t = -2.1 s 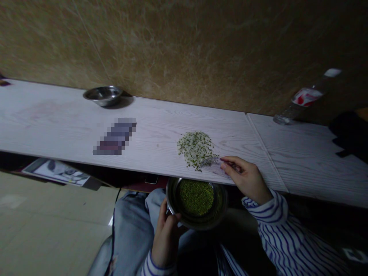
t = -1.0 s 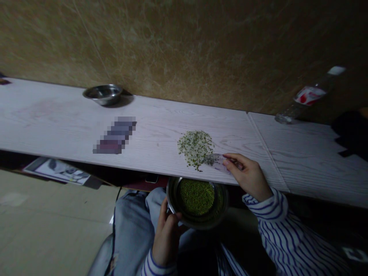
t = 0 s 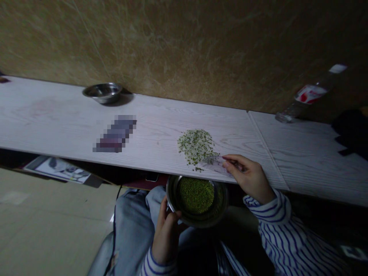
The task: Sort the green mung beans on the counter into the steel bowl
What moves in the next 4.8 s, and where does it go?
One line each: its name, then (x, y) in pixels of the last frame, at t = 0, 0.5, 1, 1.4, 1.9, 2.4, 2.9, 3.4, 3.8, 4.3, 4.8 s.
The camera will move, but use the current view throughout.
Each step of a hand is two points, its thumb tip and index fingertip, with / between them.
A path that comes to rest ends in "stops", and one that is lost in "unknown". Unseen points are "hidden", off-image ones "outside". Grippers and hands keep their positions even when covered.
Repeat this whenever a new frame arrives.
clear plastic protractor: (217, 163) (220, 165) (215, 164) (211, 162) (207, 162) (201, 165) (214, 161) (212, 161) (216, 157) (212, 159) (213, 164)
right hand: (223, 163)/(220, 159) (226, 165)/(224, 161) (220, 164)/(216, 159) (217, 162)/(214, 158) (214, 162)/(210, 157) (209, 164)/(205, 159) (220, 162)/(217, 158) (219, 162)/(216, 157) (221, 155)/(218, 151) (217, 159)/(214, 154) (219, 164)/(215, 159)

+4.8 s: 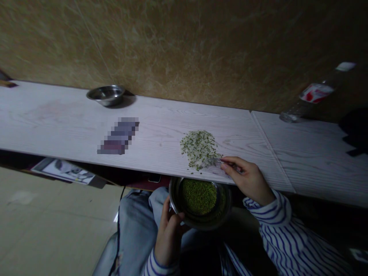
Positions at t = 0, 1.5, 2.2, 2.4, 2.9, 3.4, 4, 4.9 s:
clear plastic protractor: (216, 166) (213, 165) (209, 166) (207, 166) (208, 168) (206, 160) (203, 157) (203, 162)
right hand: (222, 165)/(219, 160) (219, 165)/(215, 160) (216, 166)/(212, 162) (215, 165)/(211, 161) (215, 167)/(211, 163) (214, 159)/(211, 154) (211, 156)/(208, 151) (210, 160)/(206, 155)

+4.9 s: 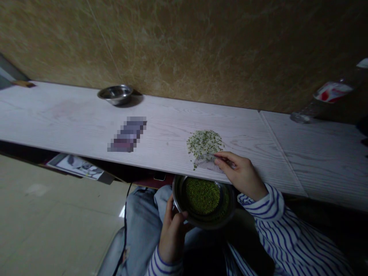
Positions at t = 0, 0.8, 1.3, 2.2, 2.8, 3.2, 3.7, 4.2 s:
steel bowl with green mung beans: (204, 201) (204, 201) (204, 201) (200, 200) (198, 201) (195, 202) (199, 200) (201, 201)
clear plastic protractor: (209, 162) (213, 161) (209, 163) (201, 165) (206, 163) (189, 156) (206, 150) (218, 145)
right hand: (217, 160)/(212, 155) (221, 160)/(217, 156) (216, 161)/(213, 156) (210, 163)/(205, 158) (214, 162)/(211, 157) (196, 158)/(194, 154) (211, 153)/(211, 148) (223, 147)/(224, 143)

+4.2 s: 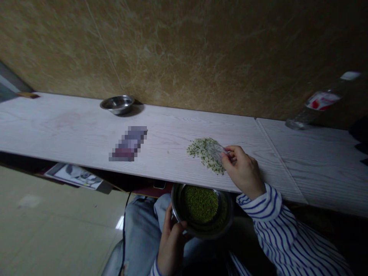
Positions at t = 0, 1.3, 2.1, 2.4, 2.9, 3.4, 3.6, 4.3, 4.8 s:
steel bowl with green mung beans: (202, 210) (203, 210) (202, 210) (202, 211) (202, 210) (202, 210) (202, 210) (192, 213) (204, 222)
clear plastic protractor: (217, 153) (224, 171) (222, 172) (221, 171) (219, 172) (215, 173) (210, 174) (225, 172) (232, 173)
left hand: (184, 218)/(175, 199) (184, 218)/(175, 199) (182, 218)/(173, 199) (183, 219)/(173, 199) (182, 219)/(173, 200) (184, 219)/(174, 198) (184, 219)/(174, 198) (175, 225)/(169, 205) (180, 225)/(173, 210)
right hand: (222, 155)/(223, 150) (232, 173)/(230, 168) (230, 174)/(227, 167) (229, 174)/(226, 168) (228, 174)/(224, 168) (224, 174)/(221, 168) (219, 174)/(215, 169) (231, 173)/(229, 167) (237, 172)/(235, 167)

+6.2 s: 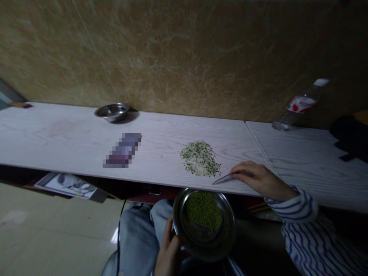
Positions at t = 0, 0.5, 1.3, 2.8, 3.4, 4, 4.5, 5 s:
clear plastic protractor: (225, 179) (206, 166) (214, 143) (213, 161) (223, 167) (234, 173) (233, 174) (231, 174)
right hand: (234, 174)/(230, 173) (214, 160)/(210, 160) (218, 142)/(217, 139) (217, 160)/(215, 157) (229, 164)/(227, 162) (241, 171)/(237, 168) (239, 171)/(236, 169) (237, 171)/(234, 169)

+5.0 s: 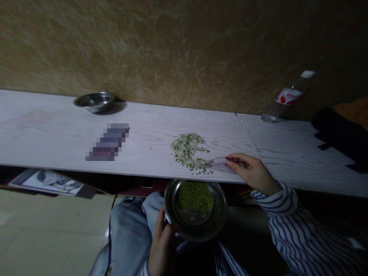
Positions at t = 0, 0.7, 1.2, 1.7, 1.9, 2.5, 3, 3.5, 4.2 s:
clear plastic protractor: (221, 164) (220, 166) (217, 167) (217, 167) (216, 167) (212, 168) (213, 169) (211, 172) (209, 168)
right hand: (227, 162)/(224, 159) (226, 164)/(223, 162) (224, 164)/(221, 162) (223, 164)/(220, 162) (221, 164)/(219, 162) (218, 167)/(216, 163) (218, 168)/(217, 165) (217, 169)/(216, 167) (215, 167)/(213, 163)

